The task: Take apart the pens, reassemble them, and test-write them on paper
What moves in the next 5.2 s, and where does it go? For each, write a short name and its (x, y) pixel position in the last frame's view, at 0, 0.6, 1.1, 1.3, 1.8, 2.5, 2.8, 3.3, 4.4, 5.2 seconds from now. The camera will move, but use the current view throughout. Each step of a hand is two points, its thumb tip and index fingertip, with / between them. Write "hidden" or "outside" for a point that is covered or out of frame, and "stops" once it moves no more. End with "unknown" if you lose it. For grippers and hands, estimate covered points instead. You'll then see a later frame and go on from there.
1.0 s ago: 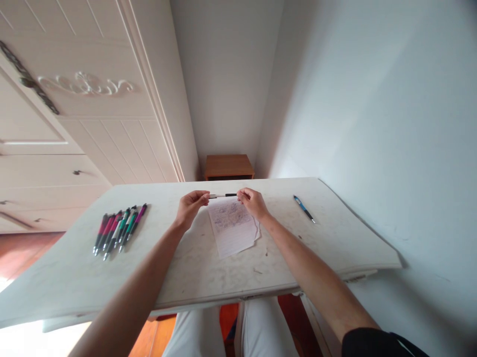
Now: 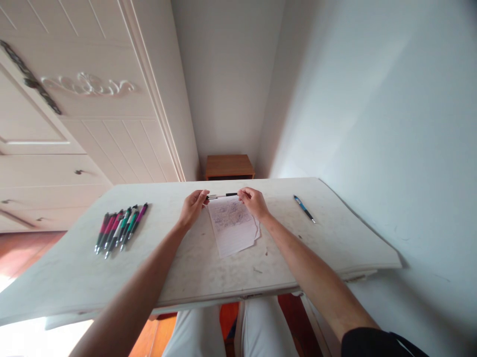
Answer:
white pen with black grip: (224, 195) (224, 195) (225, 194) (225, 194) (226, 194) (224, 195) (224, 194) (222, 193) (222, 203) (240, 199)
left hand: (207, 191)/(211, 194) (209, 191)/(213, 197) (211, 193)/(212, 191) (213, 196)/(214, 201) (213, 195)/(213, 192) (212, 197)/(212, 192) (210, 194)/(211, 191) (206, 192)/(209, 191) (220, 199)/(222, 195) (221, 197)/(219, 200)
right hand: (238, 192)/(238, 198) (239, 191)/(240, 197) (240, 191)/(240, 197) (241, 191)/(240, 196) (241, 191)/(240, 197) (239, 196)/(239, 202) (238, 193)/(237, 200) (245, 185)/(238, 196) (226, 207)/(223, 209) (241, 187)/(240, 188)

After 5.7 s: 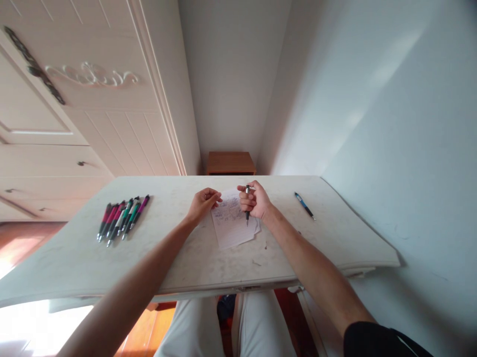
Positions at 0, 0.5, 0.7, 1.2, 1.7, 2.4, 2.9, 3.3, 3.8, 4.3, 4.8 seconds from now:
right hand: (247, 184)/(241, 188) (243, 186)/(236, 191) (244, 186)/(234, 189) (243, 184)/(235, 189) (254, 182)/(247, 182) (248, 181)/(239, 185) (240, 187)/(229, 192) (242, 182)/(231, 190) (243, 186)/(230, 188) (243, 183)/(233, 187) (240, 195)/(237, 186)

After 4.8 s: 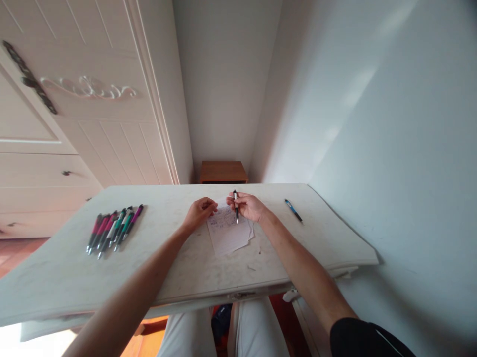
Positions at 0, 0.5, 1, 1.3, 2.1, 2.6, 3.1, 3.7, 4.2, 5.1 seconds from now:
white pen with black grip: (236, 206) (248, 199) (292, 207) (304, 213) (302, 213) (298, 210) stops
right hand: (234, 202)/(232, 194) (243, 191)/(245, 194) (287, 199)/(286, 201) (299, 206)/(298, 209) (298, 207)/(296, 209) (299, 205)/(294, 206) (293, 203)/(295, 208) (294, 209)/(294, 207) (294, 208)/(294, 210) (294, 206)/(296, 210)

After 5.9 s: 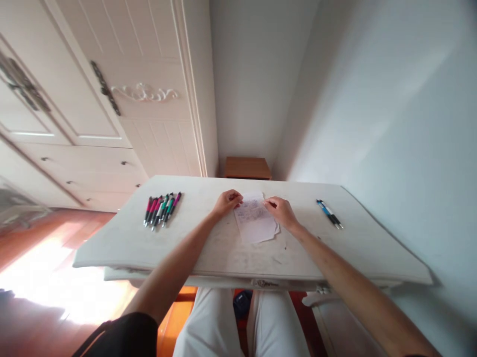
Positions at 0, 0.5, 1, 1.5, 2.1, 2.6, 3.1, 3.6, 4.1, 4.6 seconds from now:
purple pen barrel: (177, 199) (177, 199) (179, 198) (181, 197) (247, 187) (248, 187) (250, 189) (254, 190) (256, 198) (256, 196)
black pen grip section: (172, 211) (172, 211) hidden hidden (255, 200) (263, 194) (266, 193) (270, 191) stops
left hand: (245, 198)/(241, 200) (231, 190)/(230, 193) (186, 194)/(187, 194) (183, 197)/(183, 202) (247, 184)/(244, 190) (248, 189)/(244, 191) (252, 192)/(247, 194) (254, 194)/(250, 195) (258, 204)/(254, 199) (256, 199)/(253, 198)
right hand: (265, 202)/(264, 208) (267, 197)/(265, 203) (269, 195)/(267, 202) (267, 197)/(264, 202) (267, 193)/(262, 202) (270, 190)/(270, 205) (271, 190)/(270, 206) (276, 186)/(275, 202) stops

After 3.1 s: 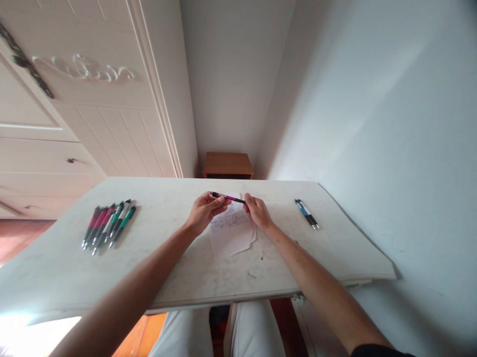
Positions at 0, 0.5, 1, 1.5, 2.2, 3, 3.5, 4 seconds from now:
purple pen barrel: (221, 196) (226, 197) (229, 205) stops
left hand: (225, 199)/(220, 200) (227, 201)/(224, 201) (232, 211)/(229, 205) (230, 206)/(227, 204) (227, 201)/(224, 198) (228, 206)/(224, 196) (222, 197)/(222, 207) (224, 198)/(220, 210)
right hand: (247, 194)/(247, 211) (253, 190)/(253, 206) stops

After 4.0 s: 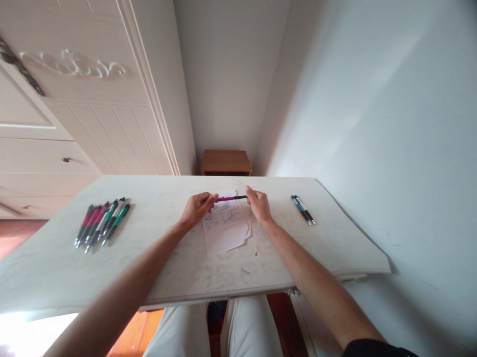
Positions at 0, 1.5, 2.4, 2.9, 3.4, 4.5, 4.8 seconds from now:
purple pen barrel: (223, 199) (222, 197) (223, 198) (224, 196) (221, 196) (209, 201) (208, 199)
left hand: (218, 195)/(214, 207) (220, 200)/(216, 197) (217, 198)/(214, 206) (220, 203)/(217, 193) (212, 195)/(213, 203) (203, 196)/(209, 194) (202, 195)/(209, 193)

